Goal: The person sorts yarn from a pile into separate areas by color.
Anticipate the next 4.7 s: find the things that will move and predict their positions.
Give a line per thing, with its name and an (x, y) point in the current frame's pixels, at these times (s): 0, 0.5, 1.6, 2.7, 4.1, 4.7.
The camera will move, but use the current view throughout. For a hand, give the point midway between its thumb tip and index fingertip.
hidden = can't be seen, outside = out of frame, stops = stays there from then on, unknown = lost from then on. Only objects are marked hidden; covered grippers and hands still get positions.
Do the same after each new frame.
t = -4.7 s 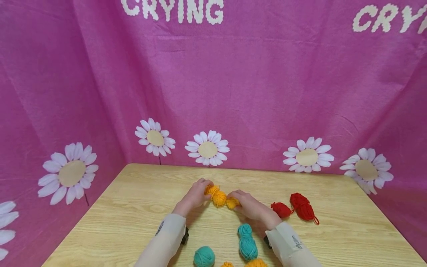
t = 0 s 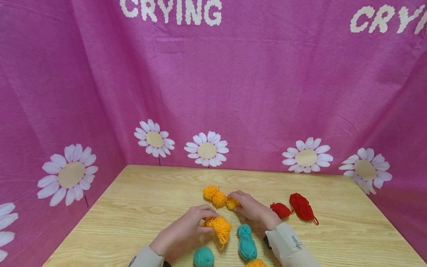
yellow yarn skein with loose loop: (219, 228) (212, 216) (209, 209) stops
left hand: (221, 221) (215, 209) (210, 204) stops
right hand: (233, 200) (233, 201) (233, 201) (232, 200) (242, 245) outside

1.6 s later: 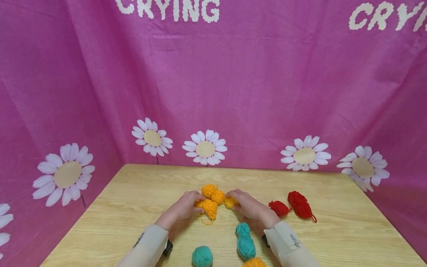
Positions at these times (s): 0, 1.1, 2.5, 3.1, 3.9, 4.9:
plump yellow yarn bundle: (254, 263) (254, 263) (254, 263) hidden hidden (235, 252)
right hand: (231, 200) (230, 198) (240, 243) outside outside (235, 250)

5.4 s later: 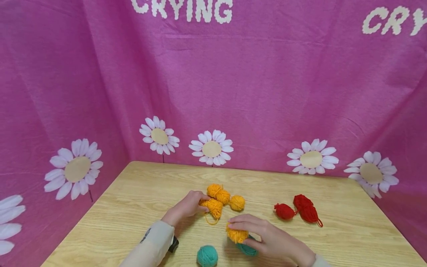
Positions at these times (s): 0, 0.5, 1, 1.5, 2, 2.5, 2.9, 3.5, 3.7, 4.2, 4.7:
plump yellow yarn bundle: (238, 233) (237, 214) (235, 209) (232, 211) (231, 214) stops
right hand: (237, 230) (235, 212) (234, 206) (231, 209) (228, 214) stops

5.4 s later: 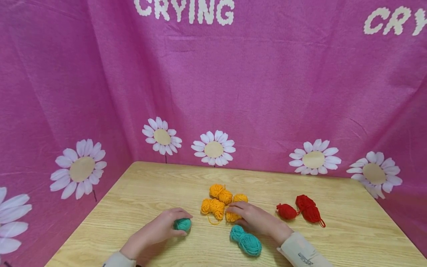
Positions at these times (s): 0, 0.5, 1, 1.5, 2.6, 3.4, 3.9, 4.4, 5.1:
round teal yarn ball: (182, 224) (169, 210) (163, 202) (159, 199) stops
oblong teal yarn skein: (246, 241) (246, 241) (246, 241) (246, 241) (246, 241) (246, 241) (244, 238) (230, 235) (207, 226)
left hand: (194, 222) (181, 206) (174, 197) (171, 196) stops
right hand: (231, 213) (231, 213) (232, 213) (232, 213) (237, 210) (238, 237) (240, 236) (228, 233) (205, 225)

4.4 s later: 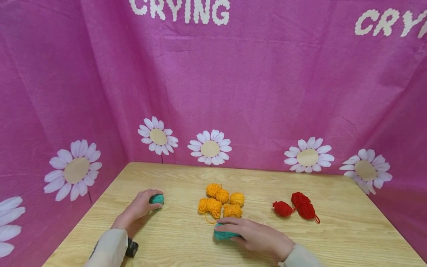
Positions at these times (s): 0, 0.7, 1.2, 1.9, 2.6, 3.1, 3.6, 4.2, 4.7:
oblong teal yarn skein: (228, 234) (204, 224) (195, 221) (184, 216) (174, 214) (169, 216) stops
right hand: (225, 231) (203, 223) (194, 220) (183, 214) (174, 212) (169, 212) stops

